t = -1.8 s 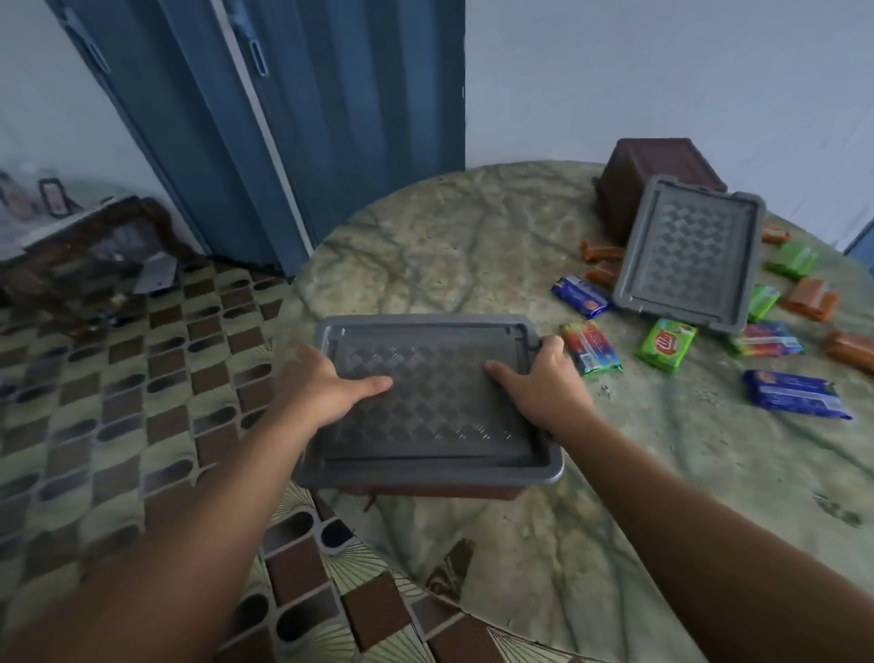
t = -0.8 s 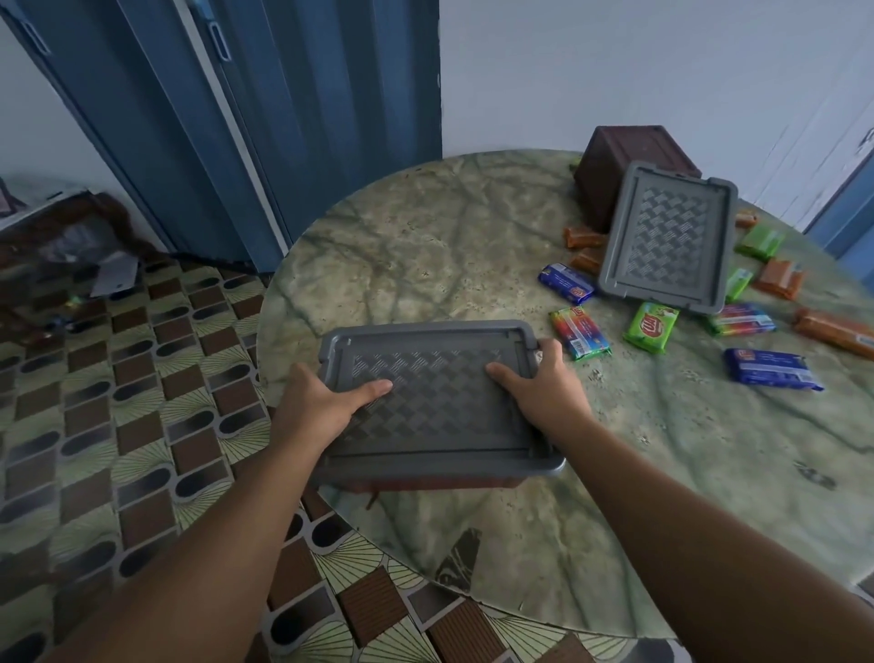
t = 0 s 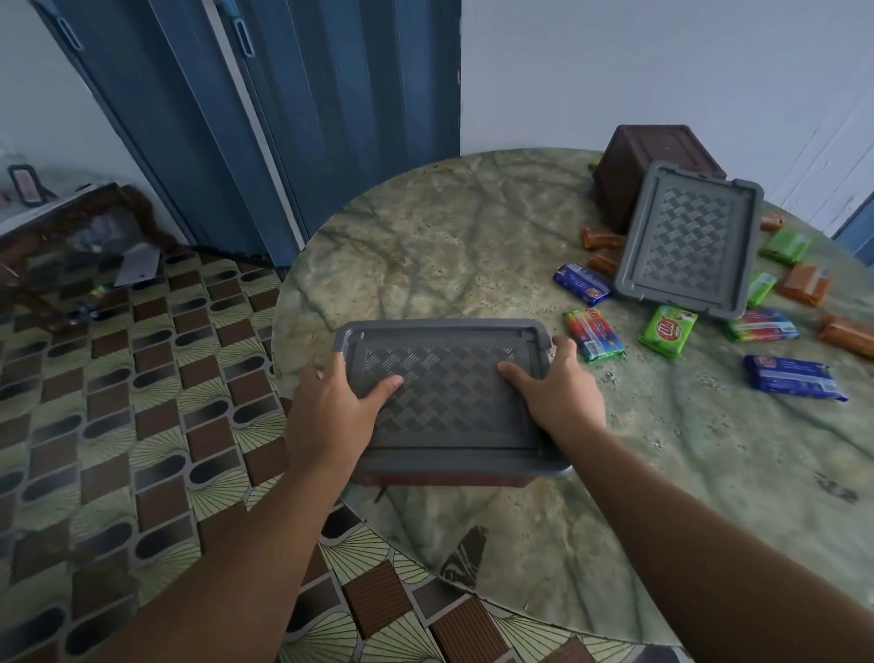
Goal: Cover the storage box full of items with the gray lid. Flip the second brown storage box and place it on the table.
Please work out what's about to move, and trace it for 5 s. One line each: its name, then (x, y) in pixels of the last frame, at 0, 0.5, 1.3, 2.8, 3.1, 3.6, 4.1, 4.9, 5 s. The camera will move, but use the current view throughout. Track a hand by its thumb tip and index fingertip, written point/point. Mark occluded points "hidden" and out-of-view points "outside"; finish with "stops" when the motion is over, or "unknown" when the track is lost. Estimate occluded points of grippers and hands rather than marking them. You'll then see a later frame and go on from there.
gray lid: (445, 396) (445, 394) (423, 390) stops
gray lid: (690, 241) (690, 241) (690, 241) (714, 229) (697, 235) (701, 243) (708, 307) (695, 466) (688, 472)
left hand: (399, 377)/(342, 372) (402, 373)/(345, 374) (444, 328)/(414, 311) (666, 269)/(617, 282) (676, 258)/(618, 295) (655, 248)/(622, 272) (697, 288)/(617, 307) (714, 448)/(586, 462) (692, 459)/(577, 454)
right hand: (505, 361)/(554, 343) (549, 357)/(566, 346) (575, 344)/(576, 362) (736, 231)/(725, 208) (724, 211)/(719, 187) (725, 187)/(727, 189) (728, 258)/(736, 268) (732, 404)/(739, 408) (725, 414)/(736, 418)

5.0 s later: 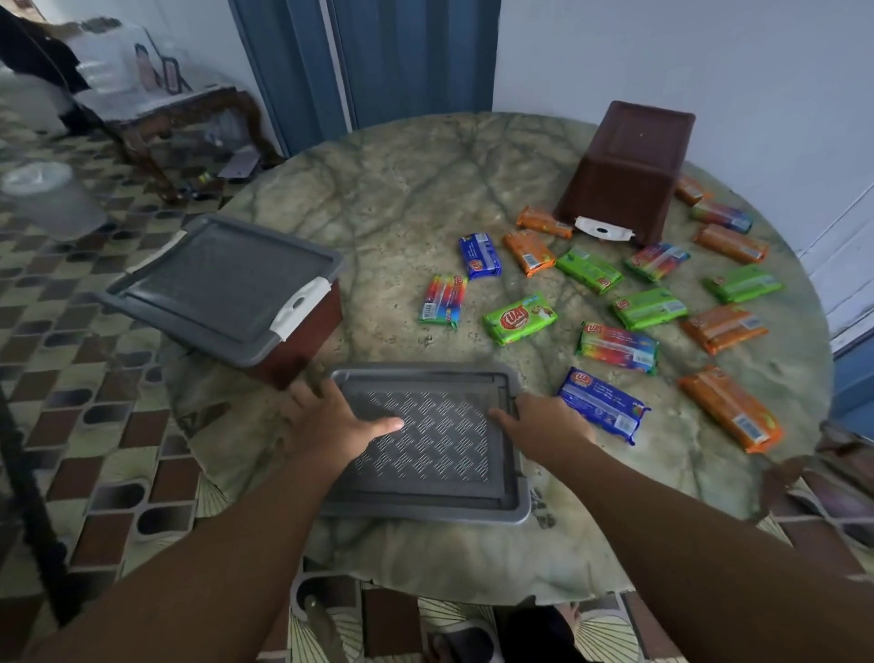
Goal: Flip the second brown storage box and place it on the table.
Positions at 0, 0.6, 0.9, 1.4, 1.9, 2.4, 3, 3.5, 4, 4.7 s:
gray lid: (426, 440) (406, 427) stops
brown storage box: (628, 172) (628, 172) (628, 172) (628, 172) (628, 172) (633, 168) (628, 171) (663, 161) (649, 209) (543, 310)
left hand: (410, 421)/(329, 381) (441, 344)/(410, 354) (519, 306)/(506, 334) (604, 238)/(560, 246) (624, 192)/(624, 213) (629, 152)/(582, 194) (608, 161)/(566, 201) (654, 151)/(643, 145) (557, 193)/(557, 204) (428, 310)/(409, 290)
right hand: (490, 405)/(519, 420) (511, 360)/(537, 368) (600, 316)/(605, 305) (692, 229)/(691, 210) (715, 178)/(709, 172) (718, 138)/(709, 127) (708, 94)/(681, 116) (737, 75)/(676, 132) (742, 147)/(694, 178) (604, 228)/(597, 238)

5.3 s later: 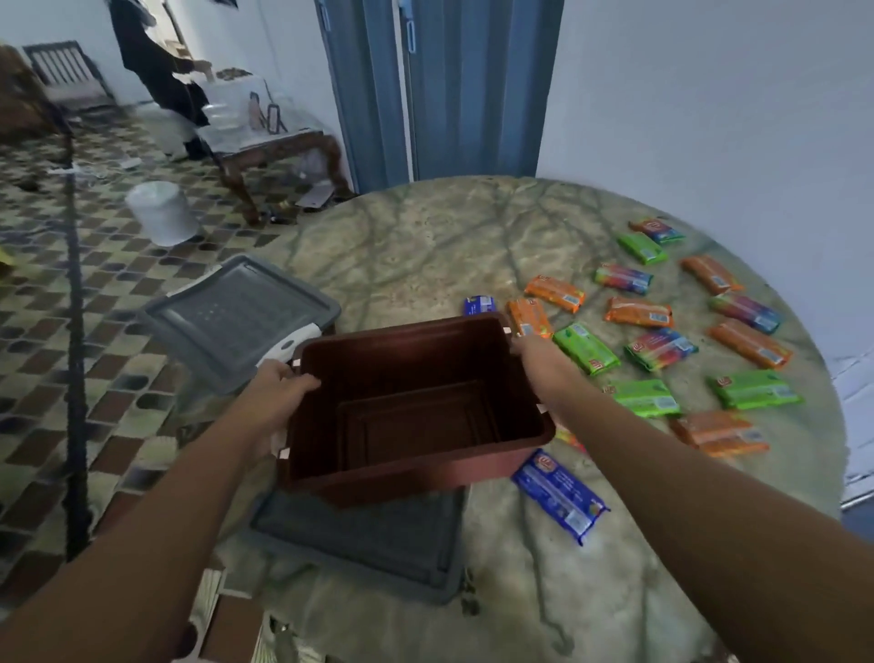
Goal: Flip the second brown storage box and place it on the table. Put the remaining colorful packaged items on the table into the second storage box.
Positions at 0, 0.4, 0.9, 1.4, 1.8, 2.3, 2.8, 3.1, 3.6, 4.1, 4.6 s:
brown storage box: (414, 407) (401, 442) (410, 444) (398, 445) stops
blue packet: (560, 495) (560, 495) (560, 495) (560, 495) (560, 495) (592, 487) (623, 412) (621, 358) (407, 349) (393, 439) (393, 440)
orange packet: (694, 503) (694, 503) (694, 503) (694, 503) (694, 503) (657, 493) (664, 452) (644, 401) (475, 364) (430, 440) (424, 437)
left hand: (323, 380)/(307, 386) (310, 397)/(299, 408) (330, 395)/(303, 365) (583, 401)/(574, 397) (570, 507)/(590, 475) (583, 523)/(587, 460) (648, 444)/(599, 398) (638, 382)/(586, 337) (432, 376)/(385, 343) (390, 469)/(388, 413) (393, 466)/(387, 425)
right hand: (506, 346)/(499, 366) (522, 398)/(518, 409) (534, 398)/(521, 414) (608, 430)/(613, 438) (657, 507)/(703, 480) (647, 515)/(675, 471) (644, 470)/(684, 448) (618, 412)/(658, 406) (465, 393)/(495, 353) (439, 464)/(437, 411) (434, 461)/(425, 409)

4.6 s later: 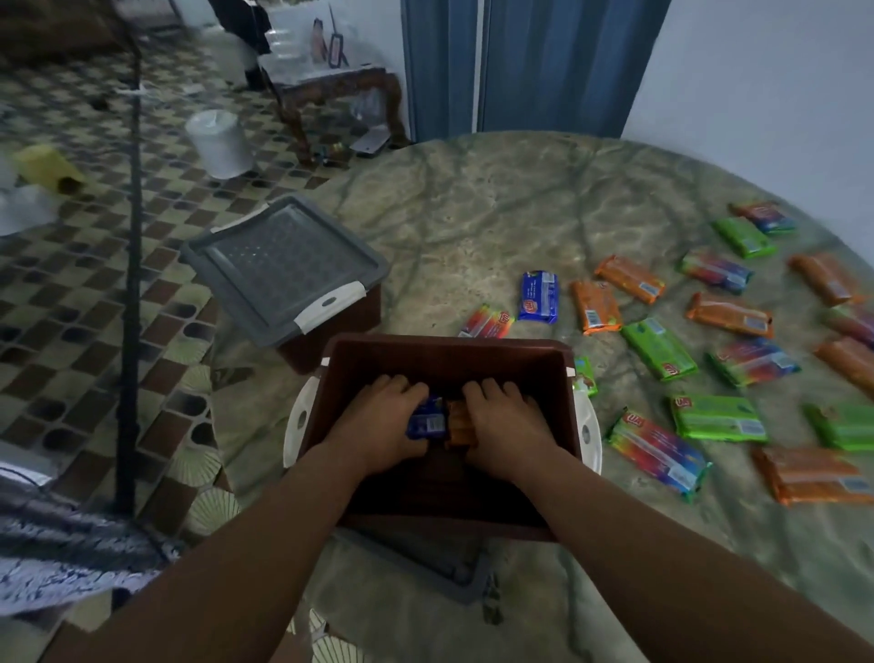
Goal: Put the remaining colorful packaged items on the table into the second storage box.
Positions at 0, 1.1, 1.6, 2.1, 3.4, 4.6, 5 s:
brown storage box: (442, 435) (442, 435) (442, 435) (442, 435) (442, 435) (557, 478) (672, 527)
blue packet: (427, 420) (427, 415) (428, 412) (431, 411) (431, 411) (619, 488) (619, 488)
orange packet: (462, 422) (458, 421) (454, 411) (462, 411) (461, 411) (707, 514) (707, 514)
left hand: (425, 449)/(423, 403) (414, 442)/(416, 393) (416, 436)/(419, 404) (414, 433)/(421, 401) (424, 422)/(421, 406) (450, 387)/(437, 356) (544, 426)/(520, 381)
right hand: (469, 450)/(467, 392) (465, 447)/(467, 394) (451, 422)/(468, 402) (471, 398)/(470, 391) (450, 408)/(458, 379) (666, 450)/(682, 432) (797, 504)/(811, 484)

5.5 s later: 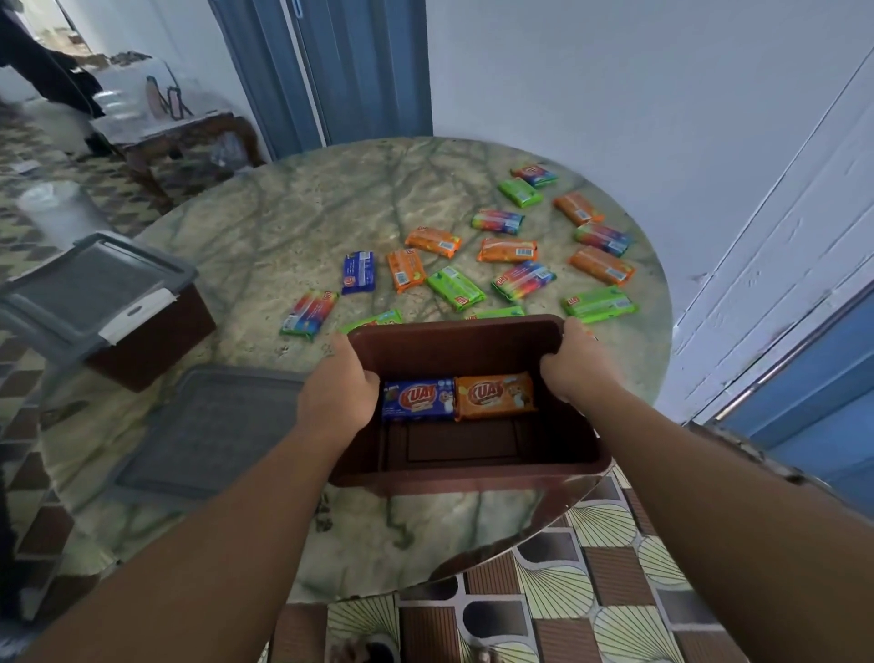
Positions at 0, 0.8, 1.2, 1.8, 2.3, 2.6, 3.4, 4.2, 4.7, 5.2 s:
green packet: (494, 313) (494, 313) (494, 313) (509, 315) (476, 258) (444, 259) (449, 425) (440, 444) stops
orange packet: (580, 350) (580, 350) (580, 350) (539, 337) (532, 266) (497, 265) (478, 404) (470, 408) stops
left hand: (365, 367)/(344, 345) (467, 283)/(462, 287) (492, 315)/(488, 302) (510, 335)/(499, 298) (493, 275)/(457, 244) (460, 277)/(426, 244) (439, 448)/(445, 394) (439, 431)/(438, 418) (434, 470)/(441, 403) (436, 473)/(444, 395)
right hand: (552, 358)/(562, 340) (556, 289)/(557, 314) (558, 352)/(545, 324) (548, 351)/(536, 317) (526, 279)/(548, 252) (485, 284)/(517, 257) (485, 438)/(477, 374) (479, 445)/(476, 379) stops

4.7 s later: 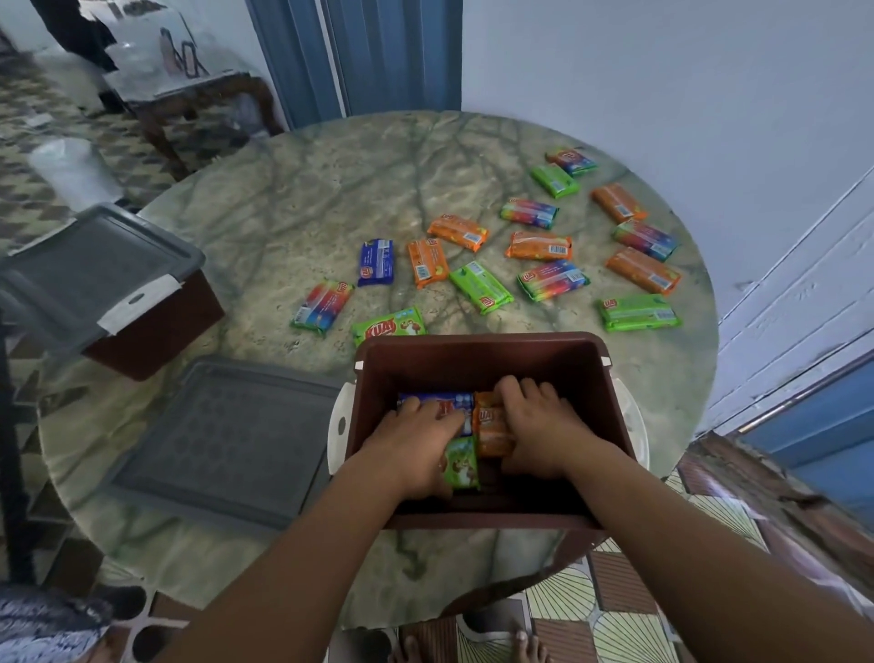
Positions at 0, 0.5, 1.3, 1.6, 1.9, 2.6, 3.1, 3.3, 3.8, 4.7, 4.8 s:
green packet: (459, 463) (460, 461) (458, 461) (459, 462) (460, 462) (433, 463) stops
orange packet: (493, 425) (493, 423) (509, 458) (502, 459) (506, 462) (521, 461) stops
green packet: (389, 327) (389, 327) (389, 327) (389, 327) (389, 327) (389, 327) (389, 327) (389, 327) (409, 328) (398, 260) (399, 254)
rainbow packet: hidden hidden hidden hidden hidden hidden hidden hidden (449, 329) (445, 264) (453, 263)
left hand: (450, 494)/(460, 418) (452, 497)/(463, 409) (456, 498)/(464, 414) (456, 498)/(464, 411) (455, 498)/(465, 416) (454, 455)/(453, 415) (402, 295)/(406, 298) (406, 328)/(395, 304) (394, 320)/(401, 306) (415, 287)/(382, 246) (420, 284)/(382, 240)
right hand: (502, 469)/(500, 398) (498, 465)/(499, 401) (507, 433)/(492, 425) (508, 445)/(496, 419) (504, 487)/(492, 427) (487, 388)/(490, 382) (481, 325)/(479, 315) (493, 334)/(476, 334) (464, 348)/(442, 308) (439, 293)/(457, 250) (444, 295)/(467, 251)

